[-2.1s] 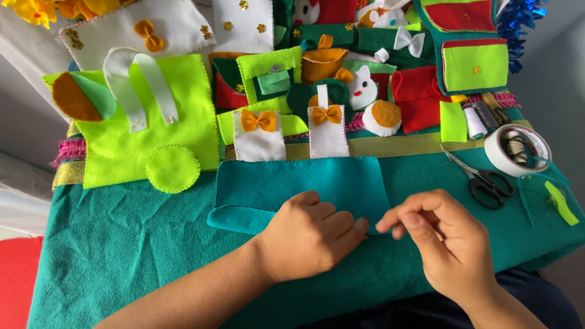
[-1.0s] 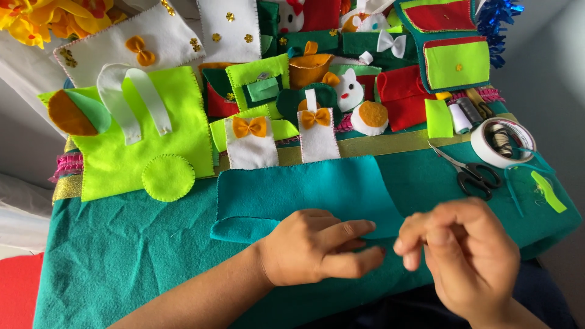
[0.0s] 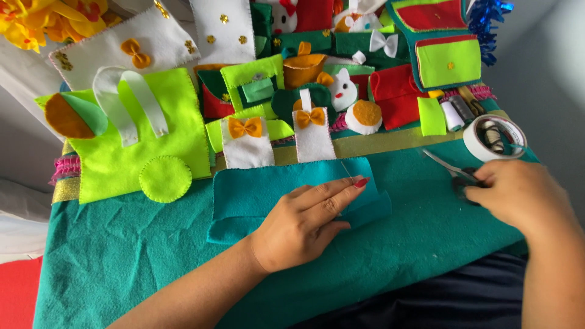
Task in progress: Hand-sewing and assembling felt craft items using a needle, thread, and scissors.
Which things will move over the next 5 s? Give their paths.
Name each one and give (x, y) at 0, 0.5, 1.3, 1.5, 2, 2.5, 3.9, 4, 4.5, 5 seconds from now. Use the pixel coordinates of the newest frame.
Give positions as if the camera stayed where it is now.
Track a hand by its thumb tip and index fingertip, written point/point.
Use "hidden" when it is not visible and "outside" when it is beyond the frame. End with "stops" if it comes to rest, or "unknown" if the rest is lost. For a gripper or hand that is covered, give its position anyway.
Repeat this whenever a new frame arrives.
black-handled scissors: (463, 175) (416, 220) (420, 228) (413, 232) (417, 238) (402, 238) (446, 176) (447, 169) stops
sewing needle with thread: (346, 170) (382, 179) (389, 180) (389, 183) (391, 183) (391, 195) (376, 179) (366, 166) (375, 173) (383, 180)
left hand: (349, 220)/(361, 186) (346, 223)/(366, 199) (352, 228)/(372, 204) (353, 226)/(373, 203) (353, 230)/(374, 203) (355, 235)/(380, 213) (347, 226)/(367, 201) (346, 224)/(360, 190) (355, 218)/(365, 196) (355, 219)/(377, 199)
right hand: (465, 192)/(476, 180) (441, 247)/(429, 206) (436, 253)/(446, 228) (433, 259)/(435, 230) (440, 267)/(442, 231) (420, 263)/(428, 242) (458, 197)/(462, 180) (459, 191)/(469, 171) (395, 206)/(379, 185) (372, 208)/(359, 199)

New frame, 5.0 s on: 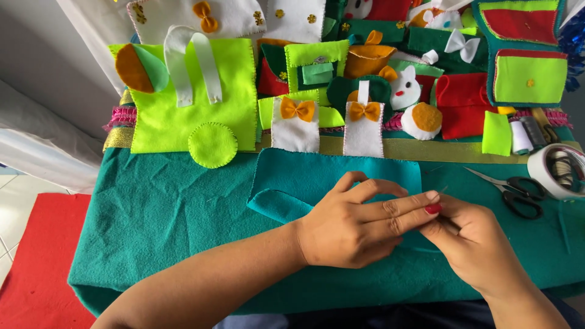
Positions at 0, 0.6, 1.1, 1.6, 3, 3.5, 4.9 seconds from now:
teal felt pouch: (335, 187) (340, 194) (343, 194) (337, 194) (343, 194) (358, 130) (358, 130)
sewing needle with thread: (442, 191) (389, 186) hidden hidden hidden hidden hidden
left hand: (400, 225)/(433, 209) (396, 211)/(403, 206) (386, 192)/(396, 192) (390, 202)/(392, 201) (375, 180)/(373, 182) (346, 297)/(343, 298) (285, 129)/(295, 143)
right hand: (416, 217)/(403, 205) (405, 227)/(396, 234) (431, 211)/(420, 205) (397, 217)/(400, 204) (526, 190)/(516, 196) (438, 210)/(452, 236) (479, 191)/(476, 183)

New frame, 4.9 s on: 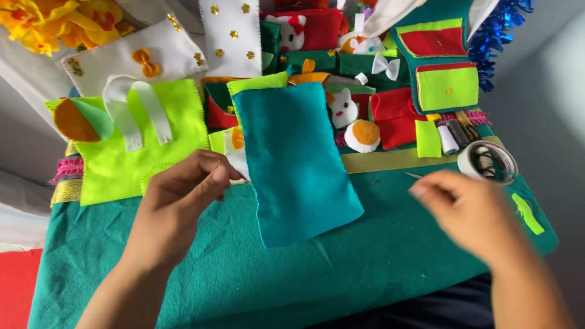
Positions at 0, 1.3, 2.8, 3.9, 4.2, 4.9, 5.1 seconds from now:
sewing needle with thread: hidden (303, 174) hidden hidden hidden (283, 173) (270, 165)
cream spool with sparse black thread: (484, 164) (484, 164) (329, 212) (328, 254) (326, 277) (425, 203) (458, 192)
left hand: (226, 171)/(238, 182) (305, 178)/(313, 189) (314, 180)/(316, 188) (316, 183)/(325, 184) (313, 185)/(321, 186) (281, 162)/(291, 166) (268, 154)/(276, 159)
right hand: (418, 193)/(416, 186) (370, 191)/(367, 182) (329, 208)/(328, 209) (330, 258)/(334, 232) (334, 283)/(335, 244) (425, 214)/(425, 192) (462, 198)/(460, 169)

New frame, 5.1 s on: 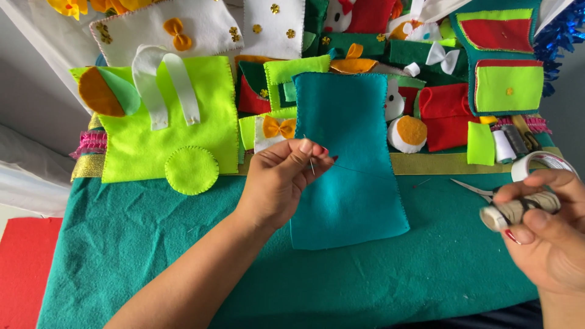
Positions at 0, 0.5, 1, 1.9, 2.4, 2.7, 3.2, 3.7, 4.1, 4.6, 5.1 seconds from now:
cream spool with sparse black thread: (519, 210) (482, 206) (486, 211) stops
left hand: (309, 146)/(317, 153) (310, 147)/(320, 147) (367, 201)/(374, 200) (369, 204)/(376, 203) (370, 209)/(377, 209) (368, 209)/(378, 200) (372, 212)/(381, 206) (372, 213)/(380, 208) stops
right hand: (532, 218)/(531, 184) (483, 210)/(505, 176) (404, 237)/(409, 176) (381, 212)/(379, 217) (385, 218)/(382, 214) (387, 215)/(388, 218) (382, 218)/(383, 217) (381, 213)/(384, 216) (381, 216)/(382, 217) (379, 215)/(379, 216) (382, 213)/(378, 205)

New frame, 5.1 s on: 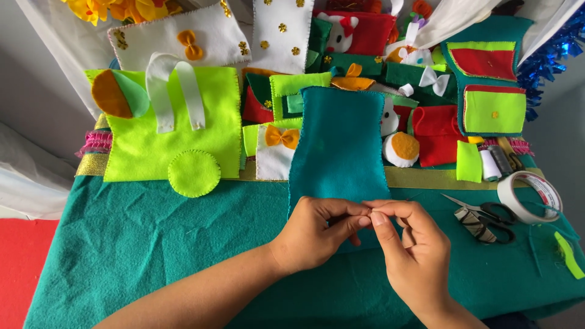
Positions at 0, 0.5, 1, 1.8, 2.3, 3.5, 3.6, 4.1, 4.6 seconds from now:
right hand: (377, 218)/(374, 212) (375, 219)/(373, 213) (386, 215)/(383, 213) (380, 217)/(380, 222) (375, 218)/(378, 223) (375, 218)/(381, 223) (377, 217)/(382, 222) (377, 219)/(380, 219) (376, 220)/(375, 210)

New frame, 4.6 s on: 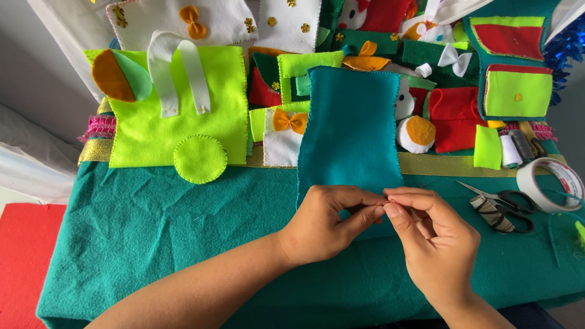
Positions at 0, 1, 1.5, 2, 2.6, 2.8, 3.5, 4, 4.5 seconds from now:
sewing needle with thread: hidden hidden hidden (311, 146) (300, 140) (296, 137) (244, 111) (208, 93) hidden
cream spool with sparse black thread: (492, 214) (492, 214) (492, 214) (492, 214) (492, 214) (492, 214) (437, 238) (462, 250) (462, 250)
left hand: (381, 211)/(390, 206) (382, 214)/(389, 209) (362, 178)/(366, 176) (327, 145)/(331, 143) (290, 109)/(295, 111) (281, 105)/(282, 109) (237, 101)/(235, 103) (219, 94)/(219, 99) (198, 88)/(198, 93)
right hand: (390, 210)/(389, 200) (391, 209)/(391, 202) (539, 210)/(535, 202) (486, 254)/(480, 254) (462, 272)/(450, 288) (472, 251)/(466, 262) (462, 243)/(457, 248) (435, 264)/(429, 236) (515, 216)/(519, 204)

